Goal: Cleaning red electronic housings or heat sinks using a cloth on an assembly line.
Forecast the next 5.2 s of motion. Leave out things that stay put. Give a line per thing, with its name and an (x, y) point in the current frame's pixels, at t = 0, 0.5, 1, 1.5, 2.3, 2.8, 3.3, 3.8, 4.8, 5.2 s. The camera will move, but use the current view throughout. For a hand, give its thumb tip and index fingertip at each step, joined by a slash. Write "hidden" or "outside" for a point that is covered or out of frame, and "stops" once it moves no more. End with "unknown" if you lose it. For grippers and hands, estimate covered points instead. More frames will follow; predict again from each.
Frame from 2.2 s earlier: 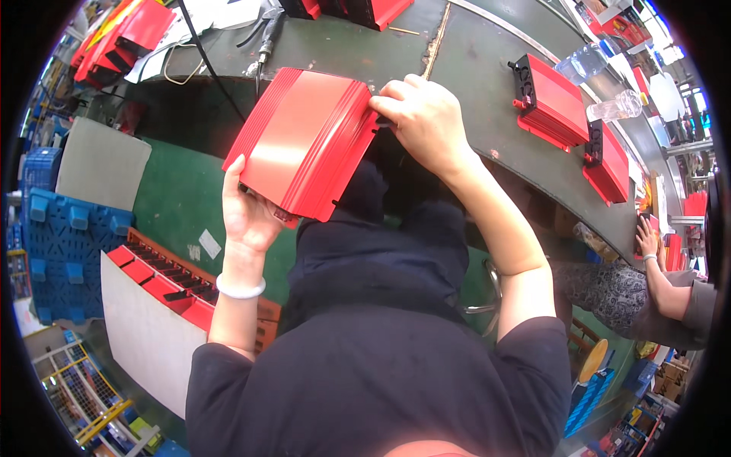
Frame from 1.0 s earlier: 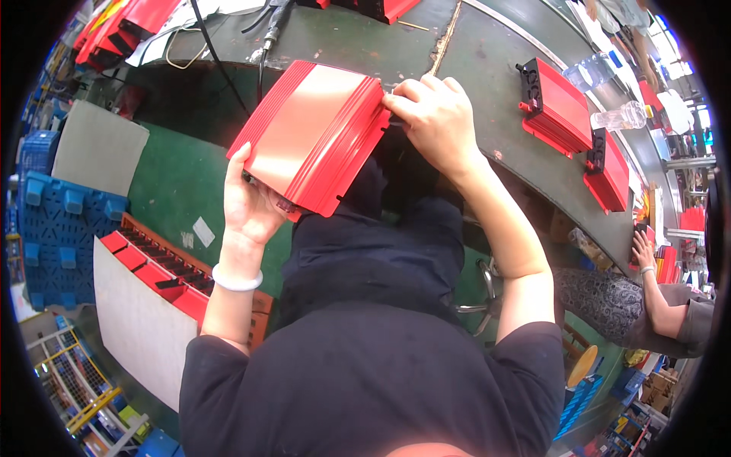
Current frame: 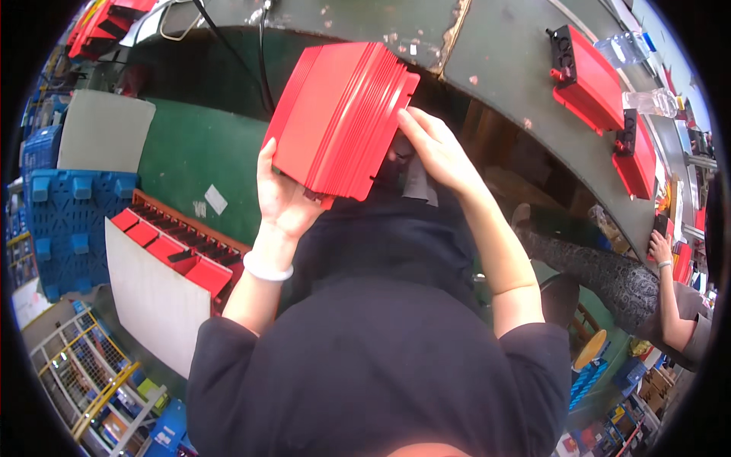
red ribbed inverter housing: (339, 120) (352, 125) (360, 169) (363, 171) (360, 174) (366, 173) (360, 167) (369, 166) (361, 170) (377, 171)
dark gray cloth: (416, 178) (411, 162) (406, 145) (400, 128) (358, 163) (355, 163) (373, 163) (477, 71) (424, 141) (337, 145)
left hand: (273, 137)/(316, 122) (301, 194)/(308, 197) (327, 194)/(335, 137) (333, 202)/(339, 144) (343, 200)/(348, 147) (349, 199)/(351, 154) (354, 193)/(351, 148) (344, 201)/(345, 146) (329, 198)/(325, 144) (348, 198)/(343, 156)
right hand: (395, 113)/(387, 124) (375, 96)/(368, 98) (380, 122)/(380, 110) (401, 100)/(406, 100) (366, 149)/(354, 138) (353, 151)/(352, 140) (376, 148)/(375, 137) (467, 58)/(468, 65) (421, 156)/(423, 136) (349, 169)/(334, 144)

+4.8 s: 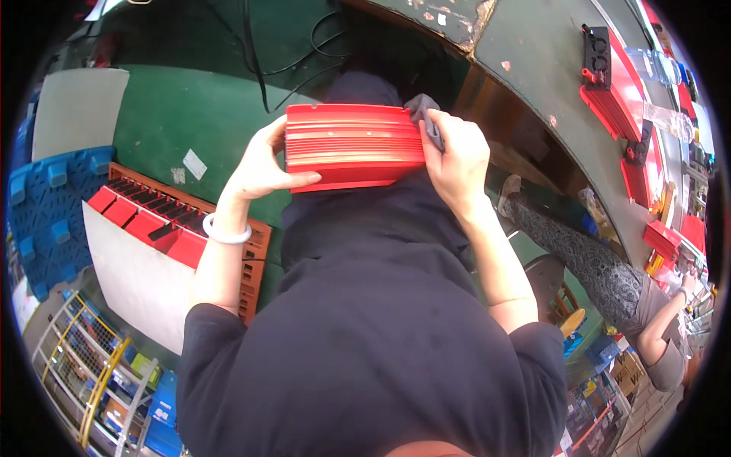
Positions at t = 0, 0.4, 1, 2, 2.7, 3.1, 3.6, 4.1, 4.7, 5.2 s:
red ribbed inverter housing: (354, 146) (372, 150) (316, 115) (330, 118) (311, 101) (300, 80) (324, 86) (337, 127) (300, 89) (312, 75)
dark gray cloth: (426, 118) (328, 121) (451, 125) (456, 108) (402, 117) (423, 192) (433, 159) (443, 122) (432, 104) (325, 146)
left hand: (317, 179)/(313, 115) (339, 179)/(334, 131) (238, 120)/(272, 96) (248, 115)/(287, 86) (243, 111)/(275, 81) (201, 122)/(237, 78) (209, 144)/(245, 83) (258, 157)/(276, 75) (229, 103)/(281, 84) (241, 91)/(299, 79)
right hand: (422, 136)/(427, 115) (341, 149)/(326, 121) (474, 106)/(460, 101) (477, 114)/(460, 97) (393, 142)/(391, 130) (416, 187)/(403, 163) (355, 167)/(388, 91) (396, 146)/(400, 84) (434, 99)/(429, 86) (333, 166)/(322, 144)

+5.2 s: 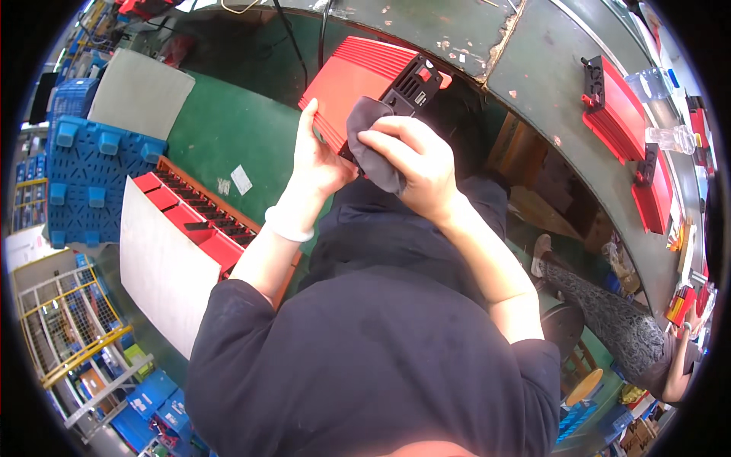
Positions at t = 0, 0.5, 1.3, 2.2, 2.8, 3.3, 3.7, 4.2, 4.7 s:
red ribbed inverter housing: (368, 97) (368, 93) (355, 83) (349, 68) (335, 60) (325, 56) (324, 55) (337, 61) hidden
dark gray cloth: (373, 141) (380, 140) (400, 151) (390, 147) (360, 145) (363, 132) (359, 144) (415, 140) (413, 129)
left hand: (312, 96)/(356, 100) (312, 89)/(359, 93) (300, 85)/(344, 84) (293, 76)/(331, 69) (280, 72)/(319, 62) (270, 69)/(308, 55) (272, 69)/(306, 55) (274, 70)/(316, 61) unknown
right hand: (378, 160)/(372, 136) (388, 157)/(379, 135) (394, 133)/(394, 128) (381, 137)/(382, 117) (370, 171)/(377, 110) (361, 161)/(376, 101) (356, 161)/(371, 104) (397, 127)/(405, 134) (379, 119)/(389, 117)

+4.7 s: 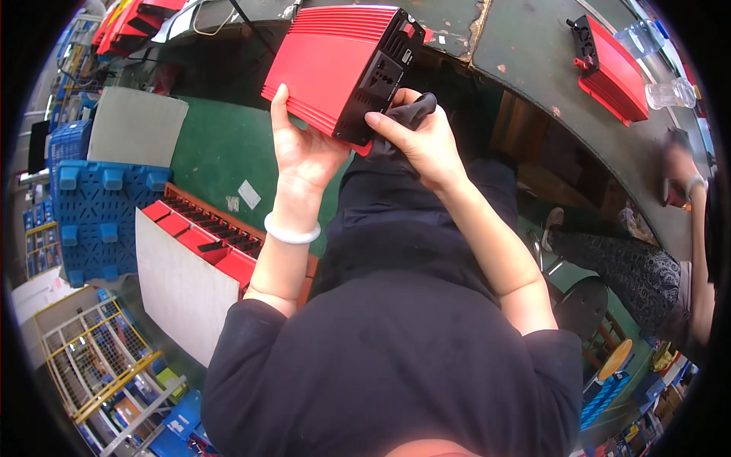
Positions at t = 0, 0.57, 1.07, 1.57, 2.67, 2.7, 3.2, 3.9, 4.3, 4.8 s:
red ribbed inverter housing: hidden hidden (346, 73) (343, 75) (368, 76) (366, 75) (447, 26) (546, 34) (602, 64) (610, 79)
red ribbed inverter housing: (610, 69) (610, 69) (610, 69) (610, 69) (610, 69) (610, 69) (617, 83) (622, 116) (667, 163) (667, 163)
dark gray cloth: (403, 121) (406, 121) (404, 119) (401, 124) (447, 91) (451, 91) (578, 28) (600, 70) (670, 134) (670, 135)
right hand: (366, 117)/(378, 113) (371, 119)/(380, 114) (368, 121)/(376, 113) (371, 125)/(371, 109) (450, 62)/(439, 68) (449, 67)/(439, 72) (567, 25)/(586, 18) (597, 77)/(611, 68) (668, 113)/(673, 112) (673, 113)/(679, 104)

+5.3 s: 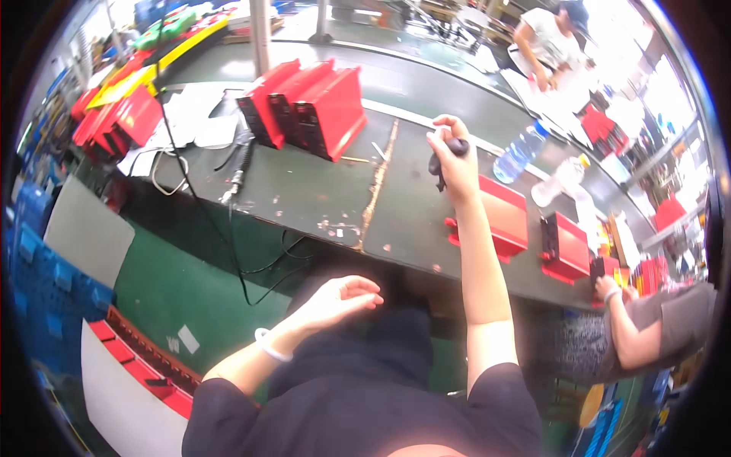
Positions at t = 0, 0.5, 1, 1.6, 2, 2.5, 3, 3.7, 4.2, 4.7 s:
red ribbed inverter housing: (332, 112) (340, 115) (345, 206) (304, 323) (305, 330) (304, 331) (304, 325) (301, 328) (304, 324) (305, 323)
dark gray cloth: (445, 158) (360, 91) (405, 170) (339, 283) (326, 324) (322, 327) (285, 388) (332, 304) (317, 311) (309, 318)
left hand: (372, 297)/(378, 291) (307, 299)/(312, 291) (282, 273)/(247, 206) (284, 353)/(269, 310) (291, 358)/(279, 320) (290, 359)/(277, 324) (287, 356)/(272, 319) (284, 359)/(268, 320) (287, 356)/(273, 315) (289, 355)/(275, 313)
right hand: (426, 136)/(434, 123) (346, 80)/(357, 90) (375, 178)/(363, 161) (339, 289)/(335, 269) (331, 332)/(324, 322) (333, 337)/(322, 326) (301, 378)/(289, 375) (339, 312)/(331, 300) (322, 318)/(322, 308) (322, 318)/(316, 312)

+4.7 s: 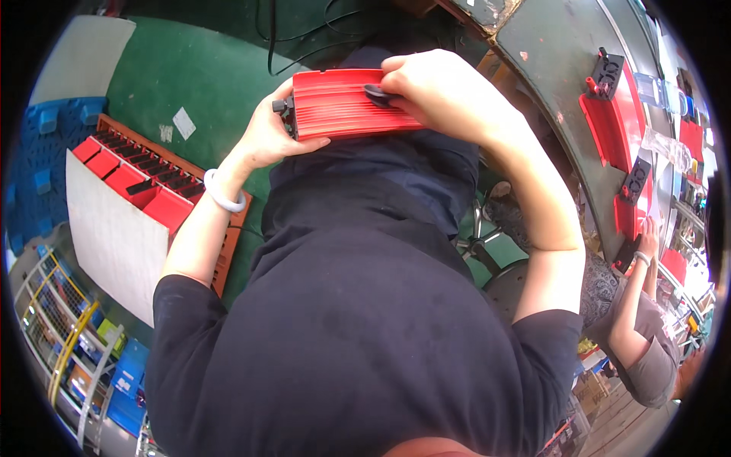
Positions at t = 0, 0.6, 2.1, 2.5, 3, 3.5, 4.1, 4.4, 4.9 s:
red ribbed inverter housing: (358, 103) (364, 101) (367, 97) (361, 99) (372, 108) (413, 113) (381, 88) (362, 92) (328, 76)
dark gray cloth: (379, 96) (406, 83) (405, 91) (470, 44) (444, 77) (250, 92) (342, 54) (399, 42) (421, 118)
left hand: (327, 143)/(322, 80) (328, 139)/(319, 73) (330, 132)/(321, 66) (324, 136)/(316, 70) (343, 147)/(336, 92) (349, 138)/(340, 95) (353, 129)/(342, 76) (341, 123)/(331, 67) (300, 103)/(294, 65)
right hand: (400, 102)/(395, 90) (416, 90)/(415, 77) (428, 80)/(420, 70) (486, 44)/(495, 36) (438, 103)/(436, 82) (309, 92)/(297, 67) (351, 92)/(334, 66) (419, 74)/(407, 64) (440, 106)/(433, 100)

